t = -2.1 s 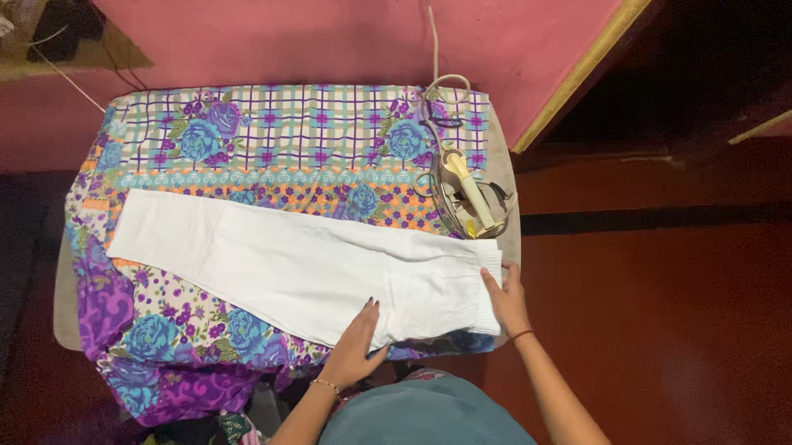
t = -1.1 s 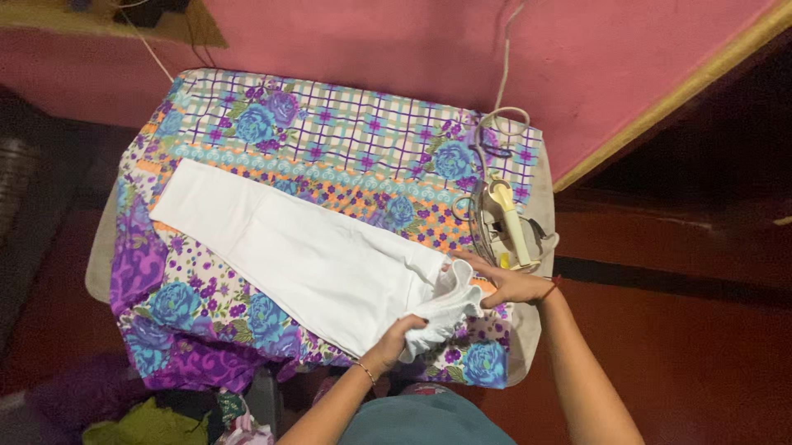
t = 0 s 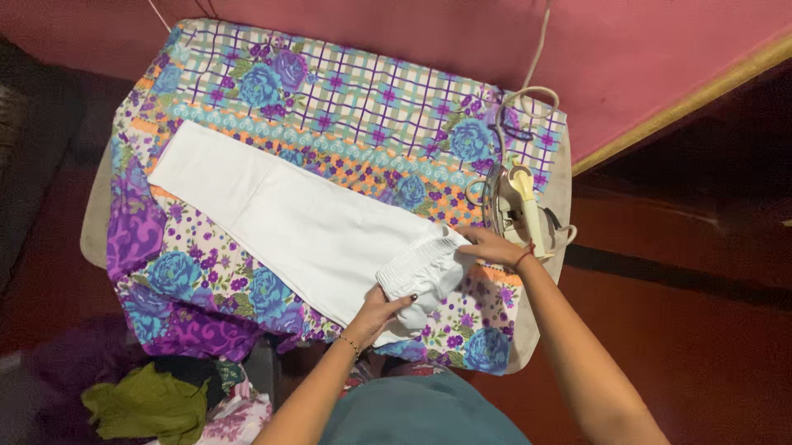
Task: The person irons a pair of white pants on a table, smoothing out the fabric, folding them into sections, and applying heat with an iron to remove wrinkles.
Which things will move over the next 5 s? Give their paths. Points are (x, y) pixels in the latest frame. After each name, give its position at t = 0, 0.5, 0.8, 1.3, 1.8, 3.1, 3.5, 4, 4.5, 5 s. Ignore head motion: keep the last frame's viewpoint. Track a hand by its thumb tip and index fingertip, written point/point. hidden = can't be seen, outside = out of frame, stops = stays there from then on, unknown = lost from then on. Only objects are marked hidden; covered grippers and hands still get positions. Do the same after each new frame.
white pants: (316, 237) (311, 236) (320, 233) (318, 231) (321, 231) (320, 232) (322, 230) (325, 240) (327, 238) (373, 256)
left hand: (406, 296)/(404, 278) (365, 284)/(368, 281) (377, 303)/(379, 303) (407, 320)/(398, 321) (417, 340)/(412, 347) (391, 312)/(399, 264) (396, 313)/(393, 273) (367, 324)/(340, 333) (407, 317)/(402, 317) (465, 339)/(470, 349)
right hand: (456, 251)/(451, 240) (408, 232)/(408, 212) (407, 245)/(418, 222) (442, 241)/(449, 242) (450, 241)/(454, 228) (426, 297)/(434, 262) (424, 282)/(426, 258) (456, 254)/(479, 253) (449, 251)/(448, 244) (497, 253)/(505, 243)

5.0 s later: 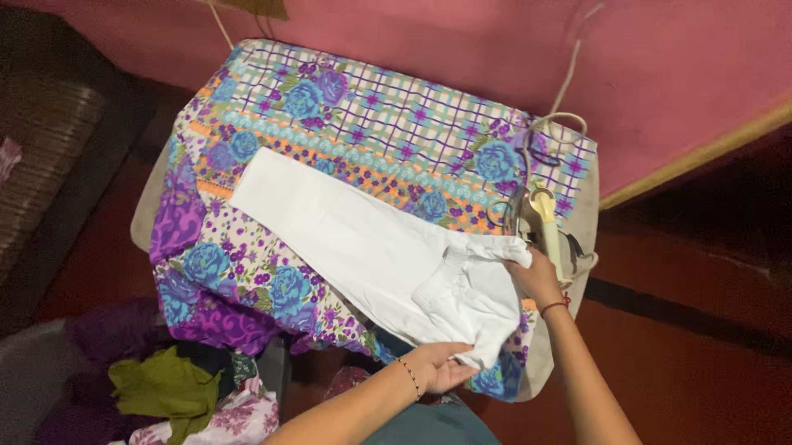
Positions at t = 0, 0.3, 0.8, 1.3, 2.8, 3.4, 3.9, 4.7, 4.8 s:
white pants: (384, 257) (402, 277) (373, 260) (357, 254) (360, 249) (389, 258) (377, 254) (395, 274) (396, 273)
left hand: (470, 346)/(475, 358) (484, 376)/(487, 390) (414, 343)/(431, 361) (347, 324)/(361, 331) (280, 217)/(280, 217) (338, 247)/(331, 246) (388, 298)/(397, 270) (411, 332)/(437, 302) (410, 333)/(435, 307)
right hand: (505, 261)/(513, 252) (527, 273)/(544, 259) (478, 246)/(498, 225) (395, 228)/(406, 204) (328, 193)/(331, 189) (339, 220)/(345, 204) (412, 236)/(429, 217) (465, 288)/(472, 272) (464, 284)/(472, 270)

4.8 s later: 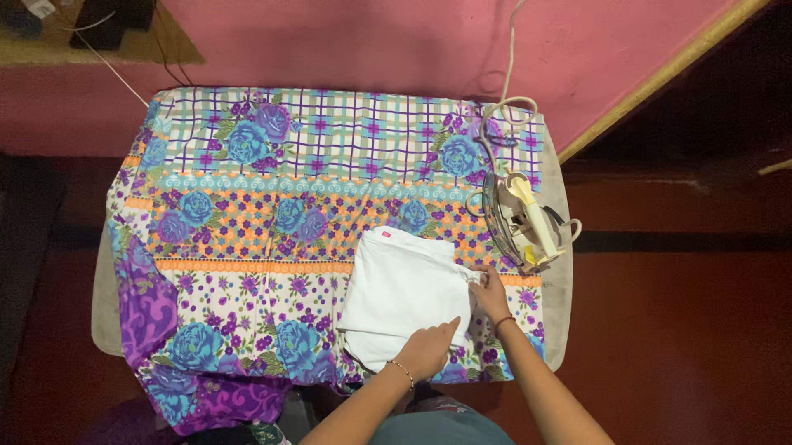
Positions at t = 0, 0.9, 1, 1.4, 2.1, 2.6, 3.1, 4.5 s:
white pants: (403, 294) (398, 297) (397, 303) (357, 281) (328, 281) (317, 277) (328, 278) (394, 294)
left hand: (440, 352)/(456, 319) (408, 315)/(400, 281) (367, 281)/(373, 265) (281, 266)/(292, 260) (232, 250)/(235, 238) (232, 249)/(234, 236) (261, 267)/(249, 252) (443, 324)/(448, 308)
right hand: (468, 283)/(472, 267) (428, 289)/(434, 273) (385, 290)/(393, 269) (304, 298)/(302, 269) (362, 296)/(377, 276) (353, 284)/(363, 264) (362, 281)/(369, 266) (472, 324)/(476, 306)

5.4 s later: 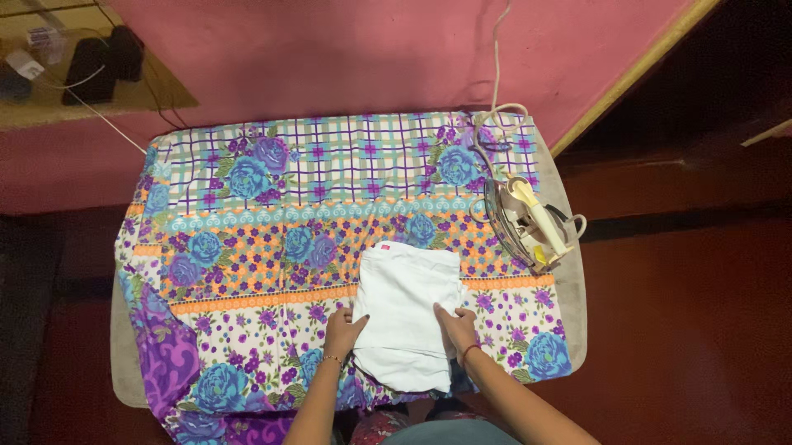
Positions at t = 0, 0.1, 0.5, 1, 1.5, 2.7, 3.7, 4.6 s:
white pants: (405, 314) (405, 313) (409, 306) (435, 303) (430, 315) (428, 299) stops
clothes iron with cream handle: (530, 222) (530, 222) (530, 222) (530, 222) (530, 222) (456, 325) (447, 321) (431, 318)
left hand: (368, 319)/(355, 317) (368, 319)/(359, 317) (371, 325)/(372, 321) (397, 335)/(392, 319) (387, 357)/(384, 351) (388, 358)/(384, 356) (393, 349)/(393, 348) (394, 353)/(393, 349)
right hand: (437, 308)/(460, 312) (437, 304)/(457, 314) (432, 307)/(438, 319) (476, 302)/(476, 296) (545, 224)/(567, 208) (454, 335)/(461, 317) (435, 334)/(448, 318) (421, 329)/(433, 315)

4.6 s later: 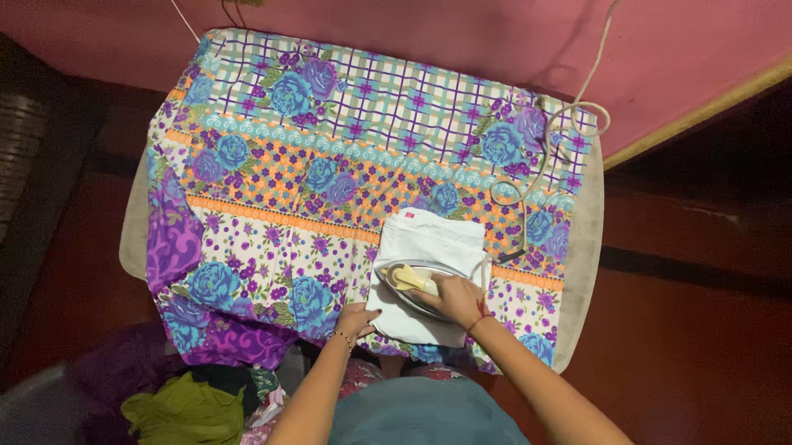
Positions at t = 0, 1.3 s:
clothes iron with cream handle: (427, 288) (423, 269)
right hand: (414, 295)/(430, 286) (407, 277)/(427, 269)

